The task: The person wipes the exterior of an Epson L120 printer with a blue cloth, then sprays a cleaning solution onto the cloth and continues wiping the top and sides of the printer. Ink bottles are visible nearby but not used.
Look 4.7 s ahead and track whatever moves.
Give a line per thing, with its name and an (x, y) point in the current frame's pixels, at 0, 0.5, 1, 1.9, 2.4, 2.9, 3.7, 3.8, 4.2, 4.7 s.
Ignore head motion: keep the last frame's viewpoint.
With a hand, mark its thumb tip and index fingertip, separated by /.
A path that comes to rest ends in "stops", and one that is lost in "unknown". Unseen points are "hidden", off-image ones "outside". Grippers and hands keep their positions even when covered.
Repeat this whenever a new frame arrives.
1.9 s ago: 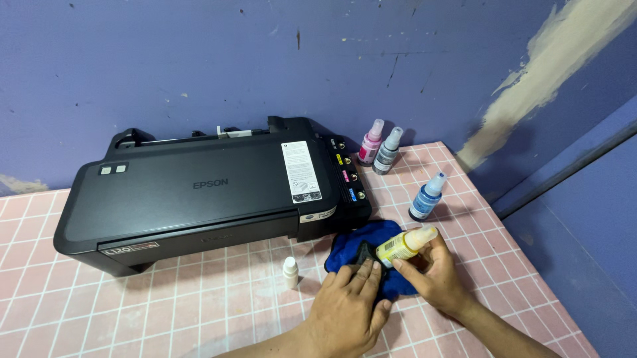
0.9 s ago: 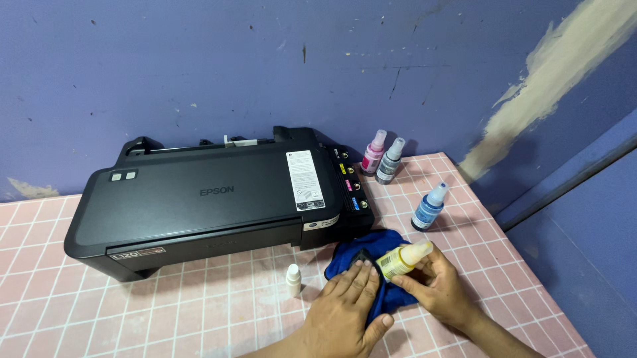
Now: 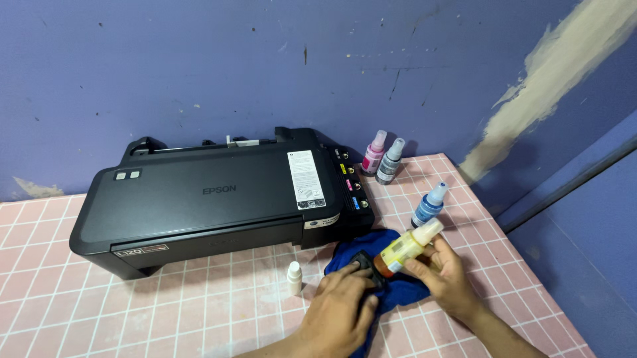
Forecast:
yellow ink bottle: (405, 251) (417, 257) (412, 266) (402, 279) (403, 265) (422, 248) (412, 257) (415, 256) (405, 261) (440, 232)
blue cloth: (375, 273) (369, 287) (375, 291) (374, 283) (382, 290) (380, 285) (378, 283) (377, 285) (374, 289) (384, 276)
left hand: (374, 301)/(370, 284) (338, 277)/(340, 276) (362, 283)/(365, 274) (376, 286)/(366, 283) (366, 298)/(367, 275) (357, 299)/(365, 275) (375, 289)/(370, 278) (367, 281)/(362, 272) (373, 281)/(364, 278) (381, 305)/(369, 278)
right hand: (408, 262)/(409, 232) (417, 272)/(429, 243) (399, 286)/(416, 256) (393, 305)/(398, 269) (408, 276)/(412, 242) (442, 246)/(423, 235) (432, 254)/(404, 241) (434, 254)/(407, 242) (422, 253)/(401, 248) (435, 238)/(450, 217)

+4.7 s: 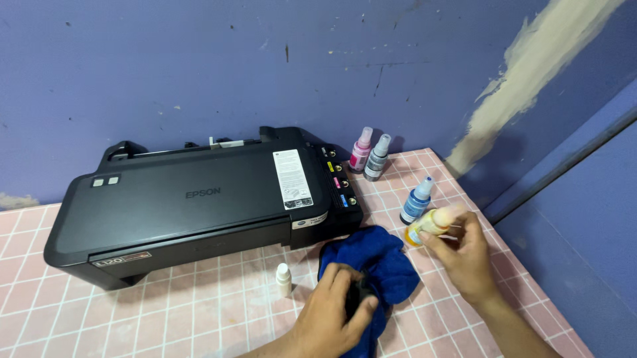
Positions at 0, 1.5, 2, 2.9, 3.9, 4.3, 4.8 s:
yellow ink bottle: (429, 227) (416, 236) stops
blue cloth: (374, 272) outside outside outside outside outside (325, 328)
left hand: (372, 303)/(359, 276) outside/(333, 335) outside/(297, 353) outside (225, 298)/(223, 307) (248, 322)/(239, 293) (279, 289)/(277, 270)
right hand: (425, 233)/(439, 212) (423, 309)/(346, 266) (345, 329)/(327, 303) (333, 309)/(309, 291) (372, 327)/(362, 330) (412, 295)/(391, 255) (353, 249)/(356, 242)

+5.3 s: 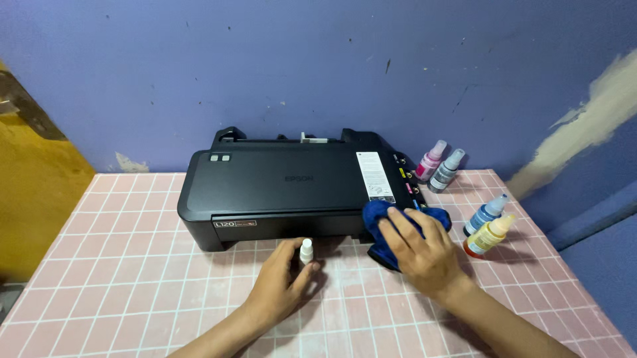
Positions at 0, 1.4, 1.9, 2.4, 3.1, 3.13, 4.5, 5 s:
blue cloth: (398, 227) (422, 322) (422, 322) (422, 322) (422, 322) (422, 322) (404, 296) (403, 305)
small white spray bottle: (306, 256) (343, 258) (375, 266) (378, 269) (385, 278) (385, 278) (343, 268) (349, 260)
left hand: (315, 264)/(310, 244) (347, 277)/(354, 243) (376, 280)/(388, 250) (381, 284)/(391, 255) (386, 293)/(397, 264) (387, 294)/(399, 264) (347, 287)/(351, 248) (349, 276)/(360, 243)
right hand: (392, 241)/(386, 222) (393, 278)/(376, 246) (407, 271)/(392, 241) (410, 267)/(397, 241) (403, 270)/(397, 259) (402, 268)/(397, 261) (388, 307)/(379, 271) (392, 276)/(397, 255)

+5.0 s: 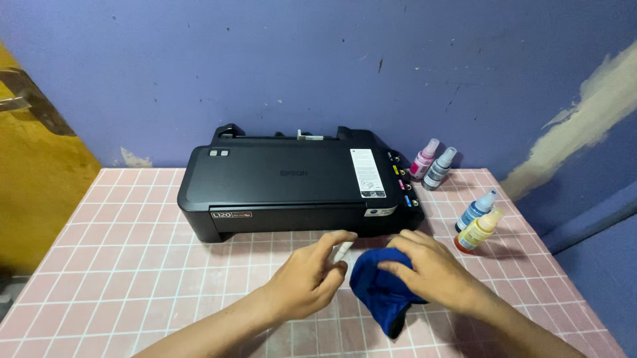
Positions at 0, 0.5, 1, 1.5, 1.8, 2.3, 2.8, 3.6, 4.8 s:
blue cloth: (384, 286) (395, 284) (382, 295) (381, 306) (384, 304) (401, 291) (404, 297) (386, 302) (384, 292)
small white spray bottle: (341, 253) (365, 252) (363, 241) (351, 244) (352, 250) (363, 261) (378, 261) (364, 246) hidden
left hand: (340, 266)/(351, 235) (364, 266)/(379, 231) (357, 254)/(374, 227) (351, 251)/(367, 227) (351, 262)/(367, 231) (361, 278)/(380, 246) (372, 279)/(393, 245) (362, 258)/(377, 230) (361, 281)/(375, 258)
right hand: (383, 269)/(389, 249) (400, 239)/(383, 228) (387, 254)/(372, 237) (382, 256)/(368, 241) (399, 255)/(382, 242) (408, 248)/(403, 232) (404, 241)/(394, 245) (381, 259)/(375, 238) (383, 243)/(370, 232)

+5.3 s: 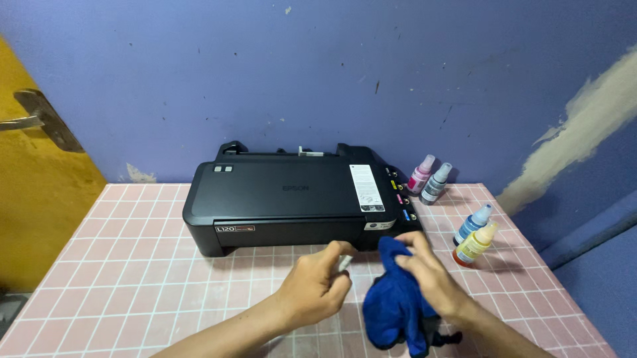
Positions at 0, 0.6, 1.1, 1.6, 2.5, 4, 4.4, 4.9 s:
blue cloth: (398, 299) (380, 258) (394, 261) (407, 213) (403, 239) (392, 241) (368, 235) (380, 243)
small white spray bottle: (343, 263) (312, 287) stops
left hand: (340, 275)/(352, 251) (321, 295)/(314, 242) (309, 241)/(308, 218) (295, 236)/(306, 210) (297, 238)/(307, 214) (306, 245)/(305, 216) (310, 245)/(304, 216) (298, 239)/(305, 216)
right hand: (403, 258)/(394, 246) (357, 240)/(355, 209) (400, 224)/(386, 196) (382, 166)/(378, 158) (394, 206)/(383, 187) (353, 252)/(346, 237) (358, 252)/(345, 232) (377, 253)/(363, 238)

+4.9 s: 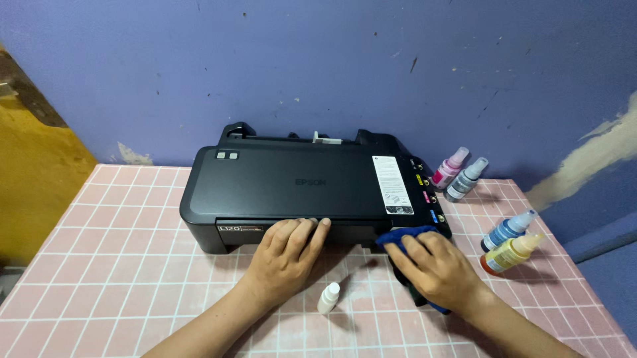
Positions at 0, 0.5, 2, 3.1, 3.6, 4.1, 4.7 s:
blue cloth: (408, 251) (441, 264) (472, 262) (455, 279) (458, 284) (457, 285) (498, 287)
right hand: (403, 262)/(389, 244) (390, 277)/(373, 252) (427, 279)/(413, 261) (433, 252)/(432, 234) (449, 252)/(449, 233) (448, 250)/(454, 234) (442, 270)/(427, 255)

